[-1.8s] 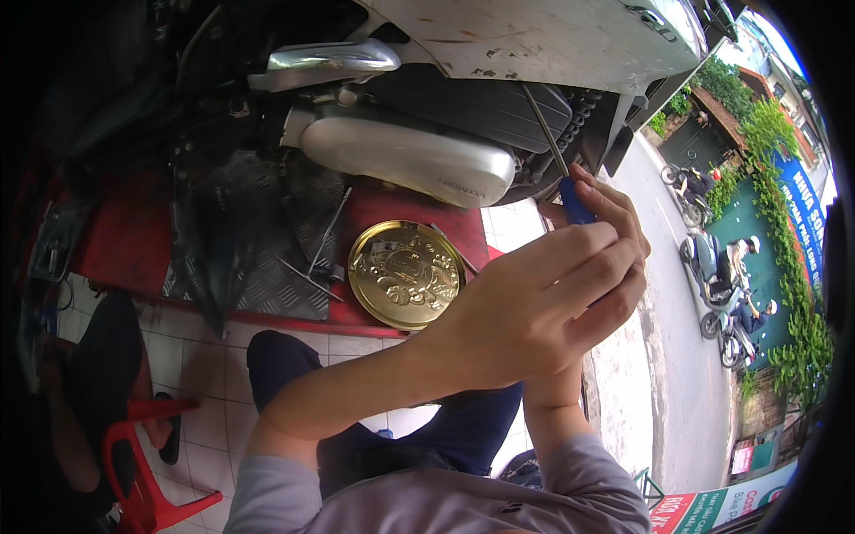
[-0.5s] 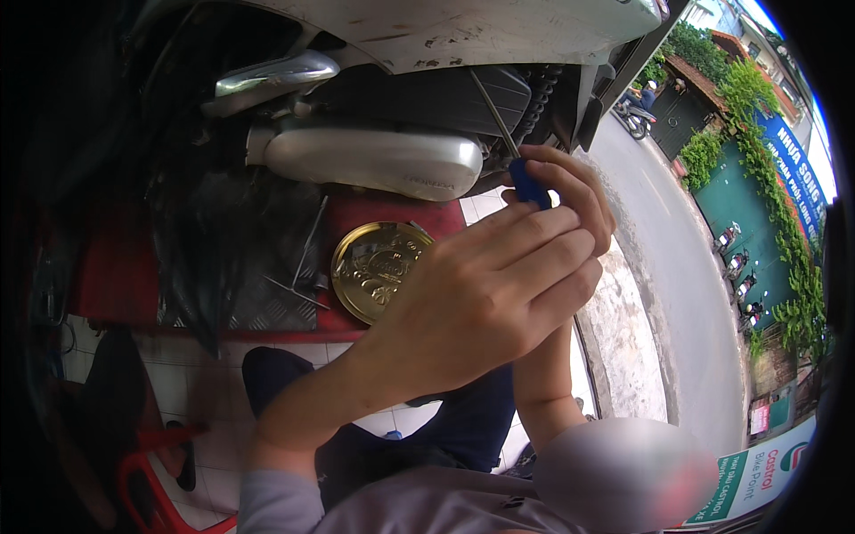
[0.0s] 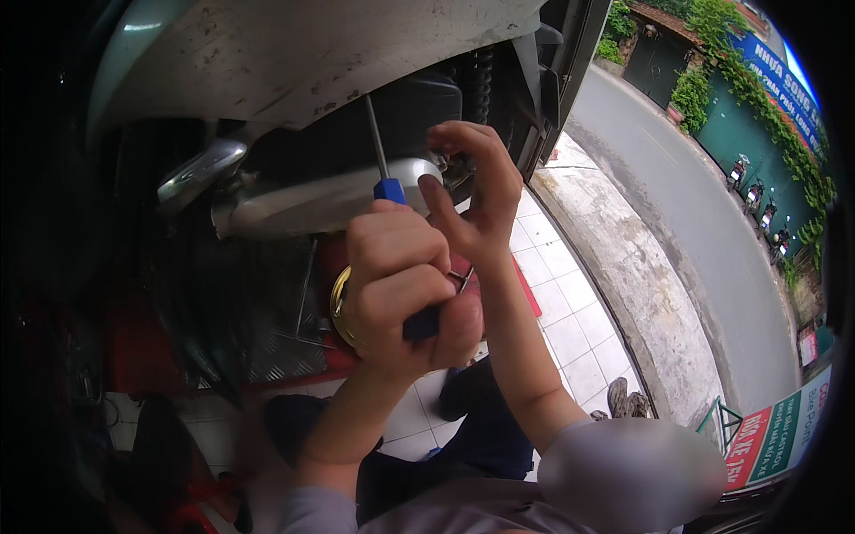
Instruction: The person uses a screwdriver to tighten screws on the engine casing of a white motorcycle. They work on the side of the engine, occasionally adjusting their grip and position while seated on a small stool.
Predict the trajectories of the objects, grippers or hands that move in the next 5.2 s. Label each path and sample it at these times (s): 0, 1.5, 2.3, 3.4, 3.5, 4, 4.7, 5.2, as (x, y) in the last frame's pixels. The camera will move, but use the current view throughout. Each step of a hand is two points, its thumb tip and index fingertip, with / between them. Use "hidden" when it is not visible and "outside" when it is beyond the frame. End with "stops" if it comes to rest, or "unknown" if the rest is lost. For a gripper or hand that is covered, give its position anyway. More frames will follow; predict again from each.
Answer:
blue-handled screwdriver: (389, 190) (420, 217) (403, 192) (422, 190) (430, 188) (417, 189) (427, 189) (426, 186)
left hand: (483, 312)/(441, 280) (539, 358)/(464, 319) (445, 314)/(388, 290) (460, 339)/(451, 306) (466, 326)/(449, 288) (443, 314)/(410, 295) (439, 310)/(437, 288) (418, 287)/(410, 281)
right hand: (426, 174)/(441, 134) (392, 171)/(379, 194) (393, 162)/(363, 193) (410, 198)/(373, 205) (422, 195)/(378, 194) (412, 192)/(378, 214) (425, 195)/(391, 211) (443, 189)/(399, 195)

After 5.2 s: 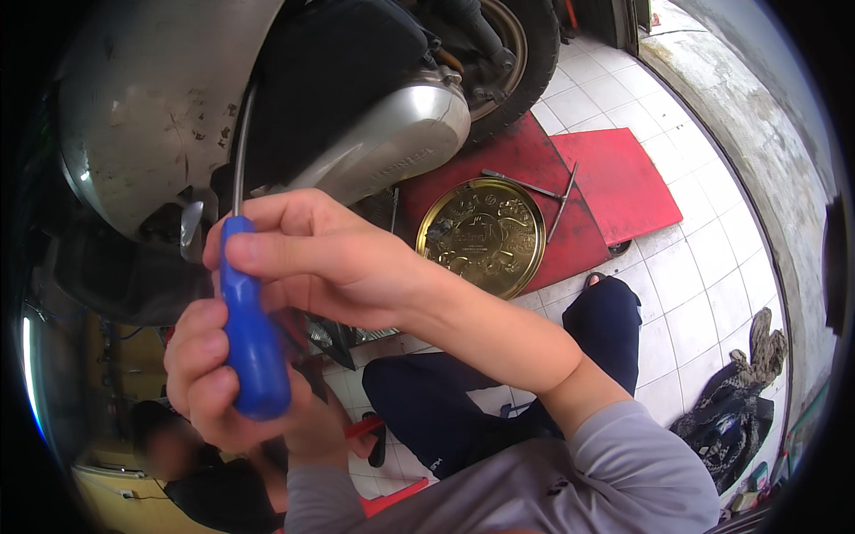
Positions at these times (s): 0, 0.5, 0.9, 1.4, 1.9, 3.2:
blue-handled screwdriver: (238, 230) (297, 242) (265, 208) (248, 187) (241, 194) (240, 186)
left hand: (272, 346)/(218, 369) (374, 342)/(376, 346) (347, 322)/(323, 316) (283, 321)/(249, 307) (285, 292)/(281, 299) (272, 293)/(255, 294)
right hand: (236, 236)/(215, 262) (297, 206)/(279, 232) (382, 378)/(388, 302) (308, 312)/(256, 290) (265, 237)/(214, 176) (263, 222)/(203, 168)

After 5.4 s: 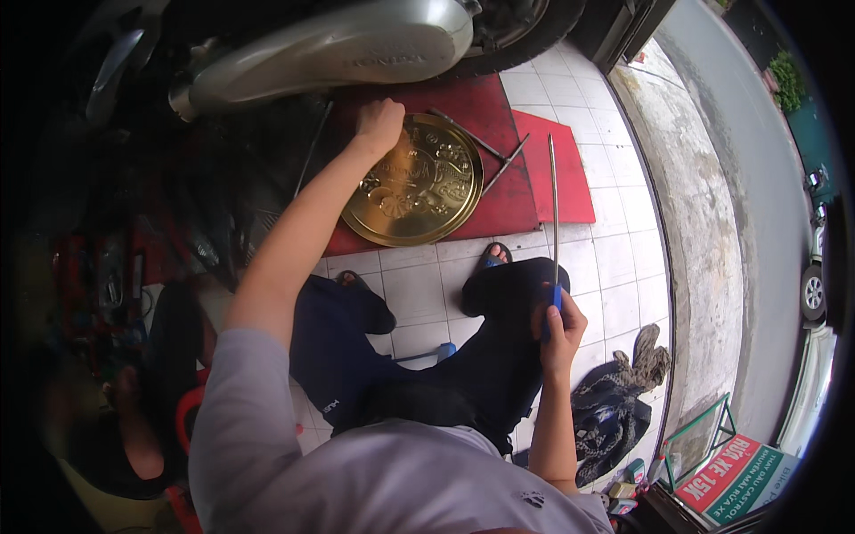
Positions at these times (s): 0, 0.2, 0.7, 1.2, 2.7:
blue-handled screwdriver: (556, 254) (555, 252) (557, 259) (563, 260) (462, 259)
left hand: (393, 118)/(392, 119) (397, 116)/(397, 119) (378, 111)/(381, 104) (377, 124)/(387, 117) (324, 179)/(337, 169)
right hand: (551, 304)/(545, 285) (547, 302)/(544, 282) (546, 307)/(544, 286) (551, 309)/(550, 288) (487, 319)/(490, 288)

